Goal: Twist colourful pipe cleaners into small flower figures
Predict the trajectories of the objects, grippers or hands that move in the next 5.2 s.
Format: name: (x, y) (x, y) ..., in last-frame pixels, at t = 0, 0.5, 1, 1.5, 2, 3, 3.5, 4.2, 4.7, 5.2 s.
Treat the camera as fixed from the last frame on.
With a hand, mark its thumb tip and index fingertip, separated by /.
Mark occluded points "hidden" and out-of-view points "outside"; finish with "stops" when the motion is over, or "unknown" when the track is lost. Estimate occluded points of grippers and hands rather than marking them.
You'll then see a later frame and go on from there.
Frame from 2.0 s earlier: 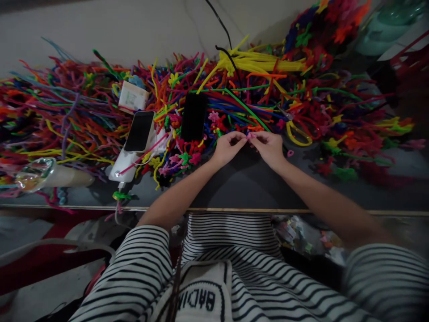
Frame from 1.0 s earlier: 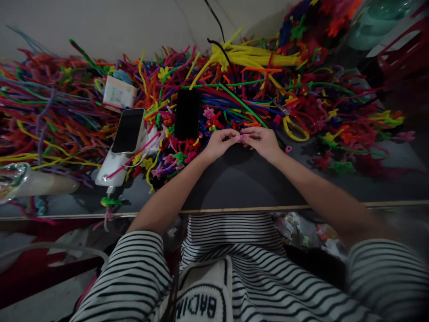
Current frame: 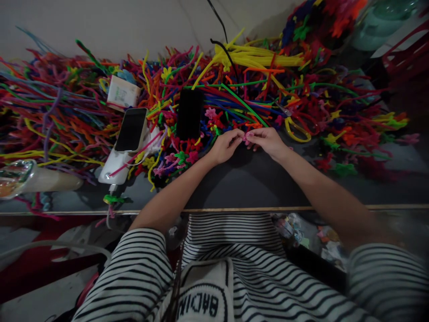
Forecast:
left hand: (243, 138)/(244, 141) (244, 136)/(244, 136) (244, 138)/(242, 139) (242, 138)/(242, 142) (243, 135)/(243, 136) (244, 135)/(243, 136) (244, 136)/(243, 138) (241, 129)/(241, 138) (239, 126)/(239, 135) (242, 133)/(239, 135)

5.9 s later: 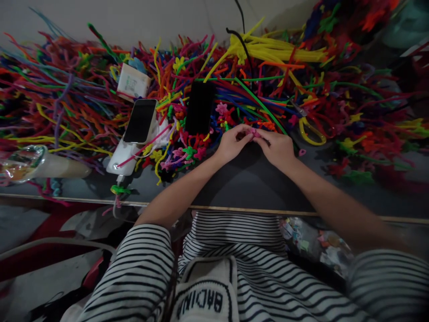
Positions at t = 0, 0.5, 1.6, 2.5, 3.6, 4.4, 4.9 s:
pink pipe cleaner flower: (254, 133) (254, 133) (254, 130) (255, 134) (255, 149) stops
blue pipe cleaner flower: hidden hidden (258, 139) hidden (229, 116) (248, 136) (251, 136)
left hand: (255, 134)/(254, 133) (252, 132)/(250, 131) (257, 126)/(253, 130) (255, 126)/(254, 131) (235, 111)/(236, 121) (248, 133)/(249, 133) (251, 142)/(252, 140)
right hand: (254, 138)/(251, 132) (254, 135)/(254, 135) (261, 131)/(255, 128) (253, 139)/(253, 138) (255, 138)/(253, 135) (253, 138)/(253, 134) (257, 137)/(255, 132)

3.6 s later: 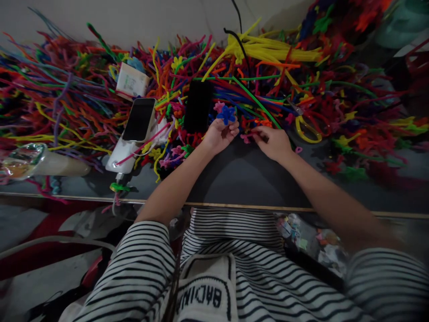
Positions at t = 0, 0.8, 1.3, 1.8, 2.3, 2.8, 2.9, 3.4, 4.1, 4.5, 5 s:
blue pipe cleaner flower: (226, 115) (245, 134) (248, 134) (248, 135) (247, 136) (251, 127) (250, 127) (251, 134) (251, 136) (235, 128) (236, 124)
long green pipe cleaner: (256, 99) (256, 99) (256, 99) (256, 99) (256, 99) (256, 99) (256, 99) (256, 99) (256, 99) (255, 96) (247, 98)
left hand: (232, 110)/(233, 119) (246, 131)/(246, 131) (249, 140)/(249, 137) (248, 143)/(250, 139) (248, 141)/(250, 137) (252, 127)/(250, 126) (254, 129)/(250, 131) (255, 130)/(250, 139) (258, 132)/(250, 142) (242, 127)/(240, 127) (238, 127)/(240, 122)
right hand: (253, 136)/(250, 133) (250, 136)/(250, 132) (254, 134)/(252, 130) (254, 135)/(252, 131) (253, 136)/(252, 137) (256, 129)/(255, 134) (254, 131)/(254, 135) (255, 130)/(253, 130) (255, 131)/(254, 134) (268, 116)/(270, 111) (268, 116)/(266, 121)

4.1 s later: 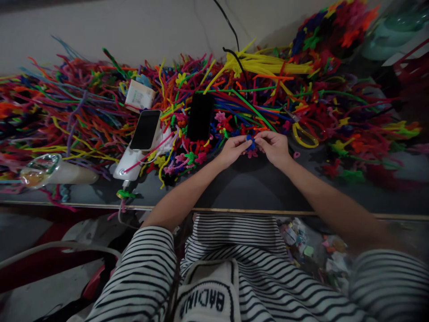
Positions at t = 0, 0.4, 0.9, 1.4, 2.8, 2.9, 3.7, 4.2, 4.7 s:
blue pipe cleaner flower: (251, 142) (235, 135) (236, 132) (244, 145) hidden hidden hidden hidden hidden
black pipe cleaner: hidden hidden hidden hidden (270, 148) (274, 149) (259, 144) (250, 142) (263, 129)
long green pipe cleaner: (254, 109) (253, 106) (246, 108) (257, 99) (265, 103) (272, 100) (282, 107) (289, 113) (289, 113)
left hand: (257, 139)/(250, 148) (242, 134)/(240, 134) (239, 135)/(240, 130) (234, 128)/(232, 116) (244, 148)/(247, 143) (241, 153)/(248, 148) (266, 176)/(276, 165) (236, 143)/(239, 145) (250, 139)/(253, 143)
right hand: (254, 138)/(254, 140) (266, 124)/(268, 119) (267, 124)/(265, 128) (275, 121)/(274, 121) (286, 114)/(279, 113) (292, 111)/(286, 109) (277, 121)/(274, 114) (259, 140)/(253, 140) (263, 130)/(259, 130)

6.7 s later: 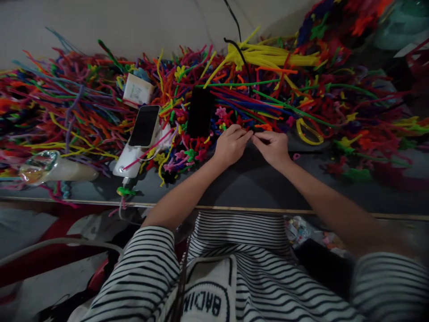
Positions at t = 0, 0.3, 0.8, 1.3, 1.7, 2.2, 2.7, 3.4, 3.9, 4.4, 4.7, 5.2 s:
black pipe cleaner: (255, 136) (250, 140) (251, 148) (250, 142) (251, 148) (250, 145) (249, 139) (250, 138) (251, 137) (258, 137) (255, 137) (252, 133)
left hand: (247, 138)/(253, 133) (241, 133)/(252, 124) (250, 146)/(250, 145) (244, 137)/(250, 137) (248, 147)/(252, 146) (248, 144)/(244, 149) (250, 137)/(254, 136) (250, 137)/(254, 139) (250, 134)/(249, 138) (257, 140)/(250, 147) (258, 142)/(251, 148) (255, 132)/(251, 141)
right hand: (251, 136)/(249, 139) (248, 139)/(250, 141) (249, 151)/(251, 152) (250, 146)/(250, 147) (251, 151)/(251, 152) (248, 149)/(251, 151) (249, 143)/(250, 147) (249, 142)/(252, 147) (250, 139)/(250, 144) (265, 129)/(262, 128) (255, 135)/(252, 137) (251, 138)/(249, 137)

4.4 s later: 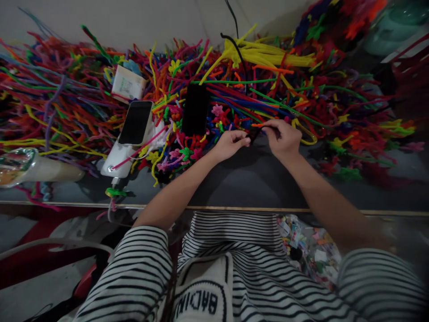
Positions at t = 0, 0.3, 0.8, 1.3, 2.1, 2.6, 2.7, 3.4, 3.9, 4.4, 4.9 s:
black pipe cleaner: (255, 136) (252, 136) (249, 132) (252, 142) (250, 148) (251, 147) (251, 147) (250, 147) (250, 140) (250, 146) (249, 145)
left hand: (255, 139)/(247, 147) (256, 141)/(248, 147) (252, 131)/(248, 140) (246, 139)/(253, 138) (242, 144)/(249, 143) (244, 146)/(252, 143) (243, 145)/(253, 142) (248, 146)/(247, 147) (247, 138)/(250, 138) (248, 144)/(249, 141) (248, 144)/(245, 143)
right hand: (262, 128)/(259, 127) (252, 134)/(249, 136) (249, 137)/(246, 136) (248, 145)/(249, 145) (249, 151)/(249, 151) (250, 149)/(250, 149) (251, 149)/(250, 149) (248, 150)/(249, 150) (250, 144)/(250, 144) (250, 149)/(249, 148) (246, 148)/(247, 148)

